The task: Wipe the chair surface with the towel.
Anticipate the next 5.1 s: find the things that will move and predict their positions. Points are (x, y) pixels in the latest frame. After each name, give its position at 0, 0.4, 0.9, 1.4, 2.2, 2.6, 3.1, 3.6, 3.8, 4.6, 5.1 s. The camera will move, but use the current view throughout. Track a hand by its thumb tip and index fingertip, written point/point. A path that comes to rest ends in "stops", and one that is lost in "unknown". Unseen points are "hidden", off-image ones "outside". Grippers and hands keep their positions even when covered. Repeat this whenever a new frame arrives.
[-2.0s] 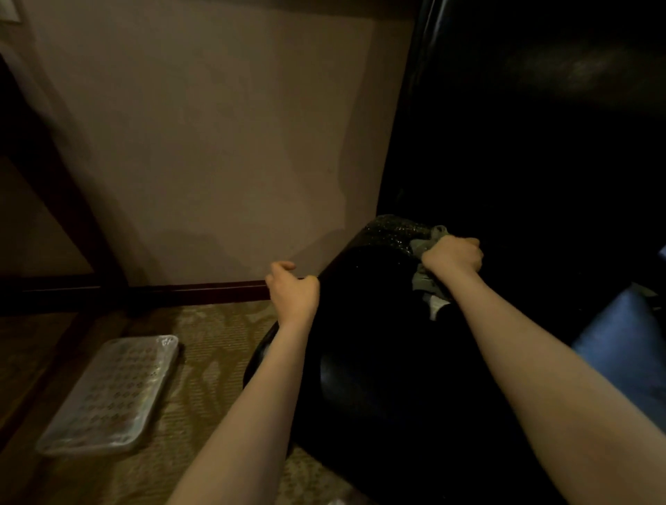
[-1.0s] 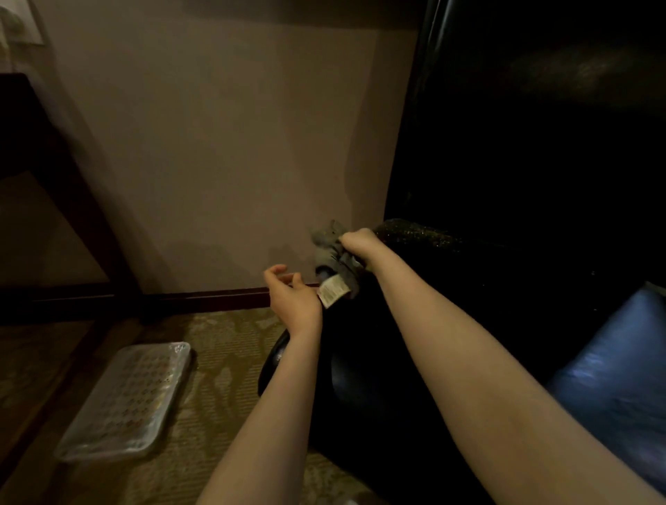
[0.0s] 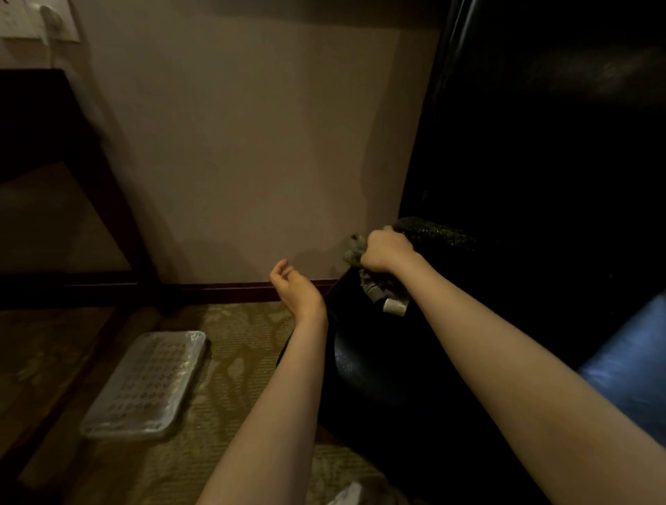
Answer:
gray-green striped towel with white tag: (375, 274) (352, 230) (359, 279) (428, 324) (368, 285) (355, 254) (434, 275) (582, 297) outside (641, 278) (625, 274)
left hand: (292, 272)/(287, 260) (285, 271)/(276, 260) (290, 268)/(287, 258) (292, 267)/(288, 258) (263, 267)/(268, 258) (293, 267)/(296, 257) (403, 272)/(404, 263) (482, 272)/(488, 266) (516, 285)/(518, 278) (549, 291)/(533, 283) (526, 270)/(531, 271)
right hand: (365, 253)/(376, 246) (348, 218)/(347, 203) (371, 268)/(347, 250) (434, 312)/(398, 306) (372, 273)/(344, 264) (372, 246)/(346, 224) (440, 279)/(443, 253) (597, 286)/(597, 272) outside (649, 267)/(650, 257) (646, 268)/(644, 256)

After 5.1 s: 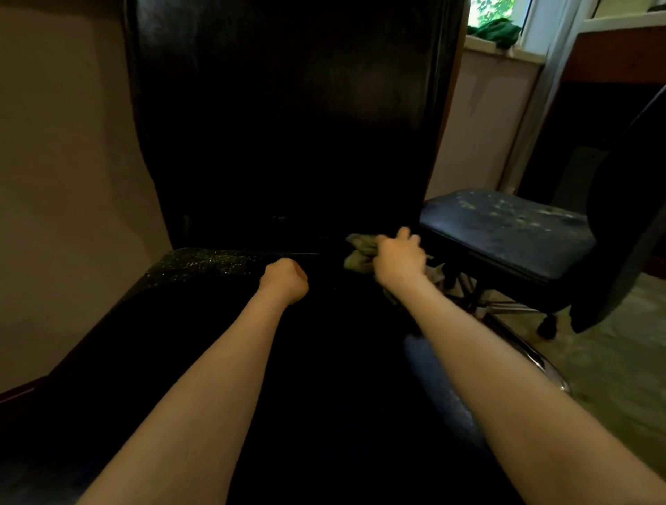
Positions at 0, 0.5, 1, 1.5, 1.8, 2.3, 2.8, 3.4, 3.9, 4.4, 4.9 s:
gray-green striped towel with white tag: (375, 260) (262, 278) (333, 264) (200, 258) (252, 246) (215, 262) (189, 233) (139, 255) (203, 261) (107, 305) (182, 277)
left hand: (299, 283)/(306, 282) (234, 311)/(232, 318) (183, 315)/(172, 312) (184, 312)/(172, 310) (179, 314)/(169, 312) (190, 311)/(173, 306) (189, 312)/(173, 311) (186, 315)/(175, 309) (96, 302)/(107, 282) (70, 341)/(62, 337) (14, 354)/(33, 344)
right hand: (384, 252)/(383, 240) (254, 266)/(264, 261) (327, 257)/(336, 247) (184, 239)/(195, 233) (238, 234)/(248, 220) (203, 241)/(213, 234) (170, 207)/(180, 203) (125, 235)/(122, 245) (191, 256)/(204, 244) (81, 282)/(103, 280) (169, 264)/(185, 250)

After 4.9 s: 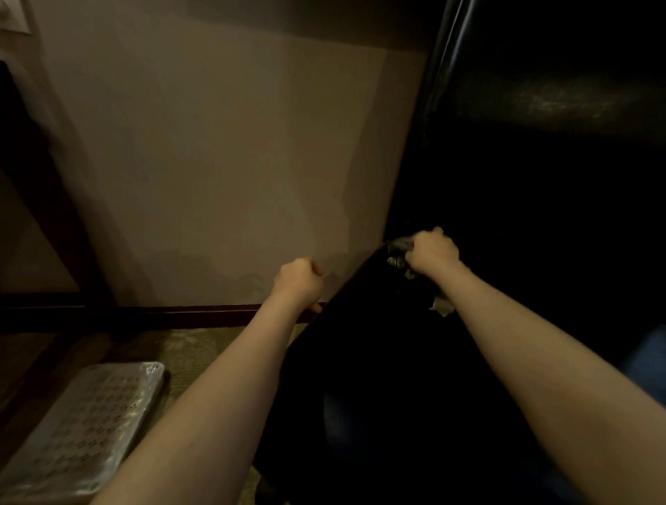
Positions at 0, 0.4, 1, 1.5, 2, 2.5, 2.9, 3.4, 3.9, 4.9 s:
gray-green striped towel with white tag: (411, 263) (361, 281) (383, 294) (341, 245) (373, 279) (370, 278) (335, 281) (364, 276) (266, 318) (476, 269)
left hand: (314, 281)/(320, 279) (304, 312)/(308, 315) (294, 322)/(298, 308) (291, 286)/(291, 274) (335, 302)/(328, 305) (299, 283)/(300, 273) (257, 281)/(258, 255) (252, 283)/(256, 254) (236, 267)/(235, 249) (362, 277)/(358, 270)
right hand: (408, 250)/(418, 241) (350, 251)/(356, 254) (370, 275)/(386, 271) (342, 217)/(341, 214) (352, 260)/(357, 262) (354, 266)/(356, 259) (321, 274)/(322, 264) (332, 269)/(337, 256) (250, 285)/(254, 301) (470, 239)/(479, 232)

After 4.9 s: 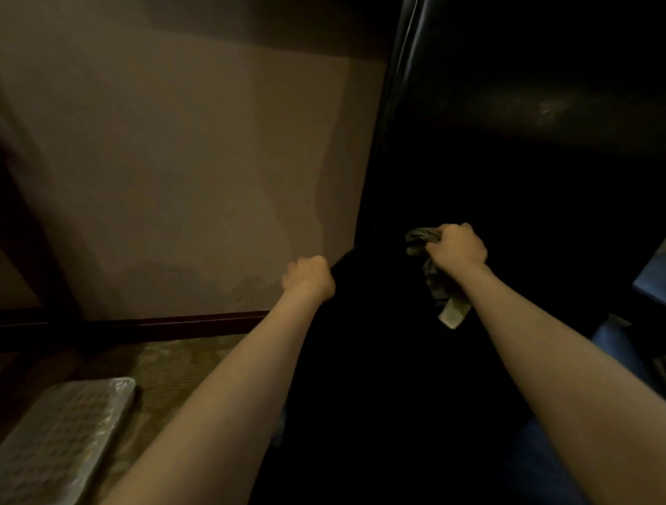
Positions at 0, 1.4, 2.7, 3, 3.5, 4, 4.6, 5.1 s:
gray-green striped towel with white tag: (437, 271) (398, 255) (387, 235) (432, 269) (322, 228) (395, 220) (421, 244) (526, 283)
left hand: (326, 283)/(324, 276) (329, 282)/(328, 281) (298, 251)/(295, 245) (296, 299)/(291, 296) (311, 280)/(304, 278) (378, 295)/(362, 280) (373, 296)/(356, 281) (372, 290)/(361, 280)
right hand: (429, 242)/(439, 235) (390, 254)/(404, 239) (382, 217)/(388, 202) (423, 270)/(431, 263) (323, 218)/(328, 200) (392, 246)/(390, 223) (425, 246)/(416, 231) (531, 282)/(537, 274)

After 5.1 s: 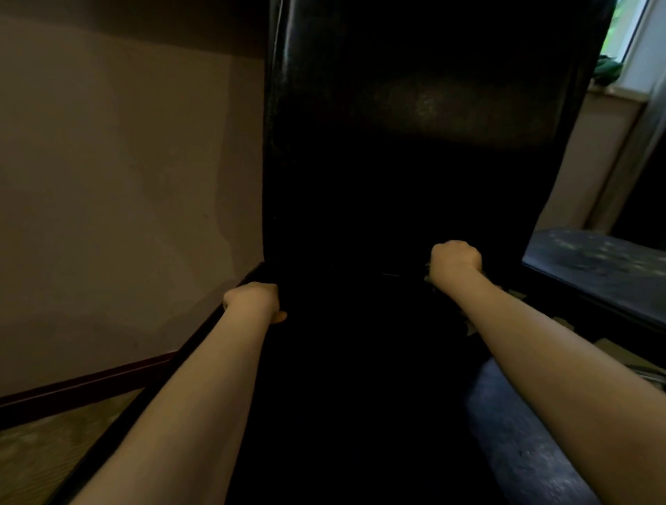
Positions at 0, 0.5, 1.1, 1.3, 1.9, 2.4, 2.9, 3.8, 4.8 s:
gray-green striped towel with white tag: (437, 275) (337, 259) (497, 296) (475, 287) (665, 324) (425, 327) (654, 395) (584, 389) outside
left hand: (283, 310)/(271, 299) (325, 308)/(314, 298) (326, 311)/(318, 300) (327, 310)/(317, 298) (326, 308)/(315, 298) (349, 303)/(362, 296) (422, 328)/(437, 309) (359, 479)/(370, 466) outside/(323, 444)
right hand: (441, 273)/(445, 264) (341, 264)/(338, 244) (498, 278)/(497, 275) (463, 248)/(469, 239) (614, 298)/(615, 292) (426, 306)/(417, 291) outside/(664, 357) (601, 369)/(575, 339) outside

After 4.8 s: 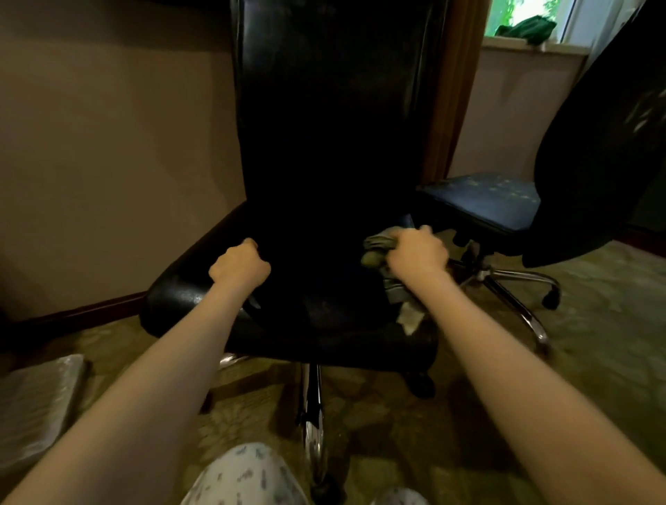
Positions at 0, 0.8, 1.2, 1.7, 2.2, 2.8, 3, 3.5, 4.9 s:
gray-green striped towel with white tag: (390, 267) (284, 302) (406, 310) (433, 292) (459, 355) (446, 383) (430, 392) (445, 289) outside
glossy black leather office chair: (328, 213) (328, 213) (328, 213) (328, 213) (319, 217) (331, 218) (337, 219) (361, 217) outside
left hand: (261, 263)/(258, 246) (237, 303)/(233, 288) (253, 308)/(240, 285) (384, 296)/(379, 277) (416, 307)/(413, 292) (414, 299)/(400, 295) (405, 300)/(385, 293) (411, 237)/(400, 237) outside
right hand: (397, 248)/(397, 234) (293, 295)/(295, 265) (416, 301)/(420, 273) (437, 282)/(440, 251) (461, 332)/(459, 312) (432, 353)/(414, 343) (416, 365)/(400, 355) (442, 268)/(438, 249) outside

